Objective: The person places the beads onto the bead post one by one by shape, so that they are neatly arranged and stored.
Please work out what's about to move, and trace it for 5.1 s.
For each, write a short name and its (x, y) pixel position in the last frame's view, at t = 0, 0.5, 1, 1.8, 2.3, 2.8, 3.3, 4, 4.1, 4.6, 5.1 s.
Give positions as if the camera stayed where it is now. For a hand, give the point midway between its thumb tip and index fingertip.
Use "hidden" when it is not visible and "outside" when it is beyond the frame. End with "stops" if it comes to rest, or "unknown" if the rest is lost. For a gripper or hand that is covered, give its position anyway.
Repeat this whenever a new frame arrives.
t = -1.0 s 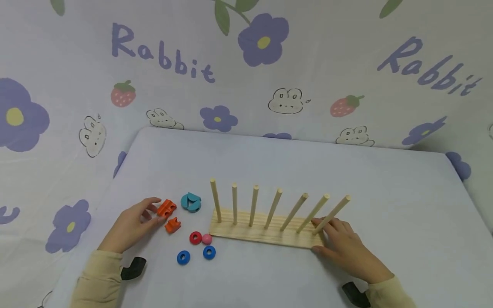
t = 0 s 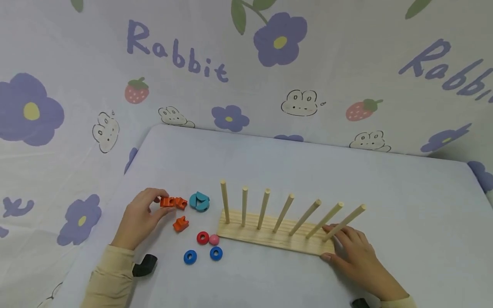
orange star bead: (166, 202) (189, 176) (217, 174) (225, 192) (227, 210) (228, 220) stops
left hand: (182, 199) (199, 177) (222, 175) (231, 191) (234, 206) (235, 216) (235, 217) (186, 189) (188, 193) (195, 200) (201, 202)

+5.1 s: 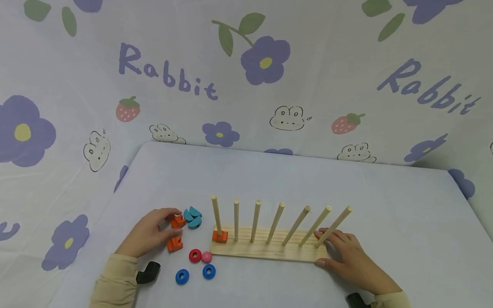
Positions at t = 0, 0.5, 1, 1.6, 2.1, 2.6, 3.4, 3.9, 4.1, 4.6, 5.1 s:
orange star bead: (179, 222) (171, 209) (184, 193) (204, 185) (213, 196) (218, 217) (220, 232) stops
left hand: (193, 217) (183, 203) (191, 189) (212, 184) (219, 195) (225, 214) (227, 227) (215, 223) (201, 228) (190, 240) (191, 237)

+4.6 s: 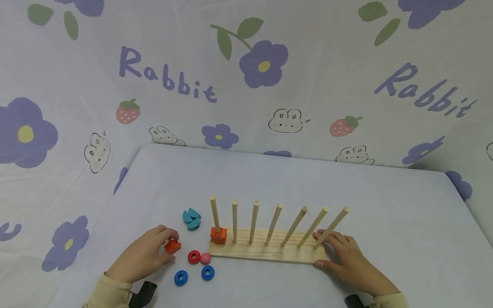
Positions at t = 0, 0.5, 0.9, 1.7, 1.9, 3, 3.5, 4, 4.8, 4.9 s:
orange star bead: (173, 246) (173, 244) (182, 227) (197, 191) (204, 194) (214, 209) (216, 226) stops
left hand: (189, 242) (190, 238) (196, 222) (203, 190) (213, 190) (223, 205) (227, 222) (226, 226) (219, 225) (214, 226)

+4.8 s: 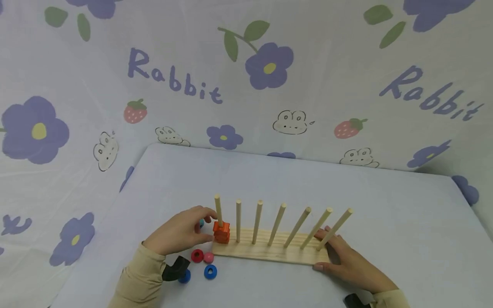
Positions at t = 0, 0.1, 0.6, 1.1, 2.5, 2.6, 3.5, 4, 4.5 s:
teal semicircle bead: (191, 215) (191, 215) (191, 215) (191, 215) (186, 218) (185, 219) (181, 181) (226, 187) (243, 198)
left hand: (222, 224) (217, 225) (211, 251) (211, 241) (197, 213) (196, 216) (189, 185) (228, 193) (245, 202)

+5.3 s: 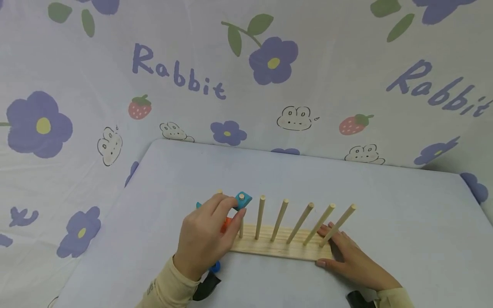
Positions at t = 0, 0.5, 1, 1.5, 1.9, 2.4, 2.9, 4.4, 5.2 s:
teal semicircle bead: (243, 200) (242, 216) (241, 221) (241, 223) (242, 225) (242, 228) (241, 232) stops
left hand: (246, 203) (247, 216) (250, 223) (251, 223) (251, 224) (251, 228) (248, 230) (207, 216) (209, 212)

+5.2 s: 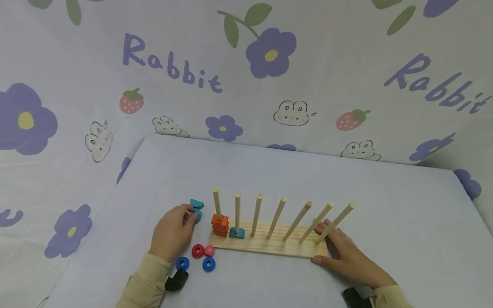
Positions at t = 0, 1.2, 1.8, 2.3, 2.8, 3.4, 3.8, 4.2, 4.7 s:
teal semicircle bead: (196, 216) (188, 194) (224, 198) (229, 190) (239, 199) (238, 216) (239, 219) (238, 222) (239, 228)
left hand: (205, 209) (197, 196) (230, 199) (233, 197) (244, 205) (246, 217) (245, 221) (246, 223) (246, 226)

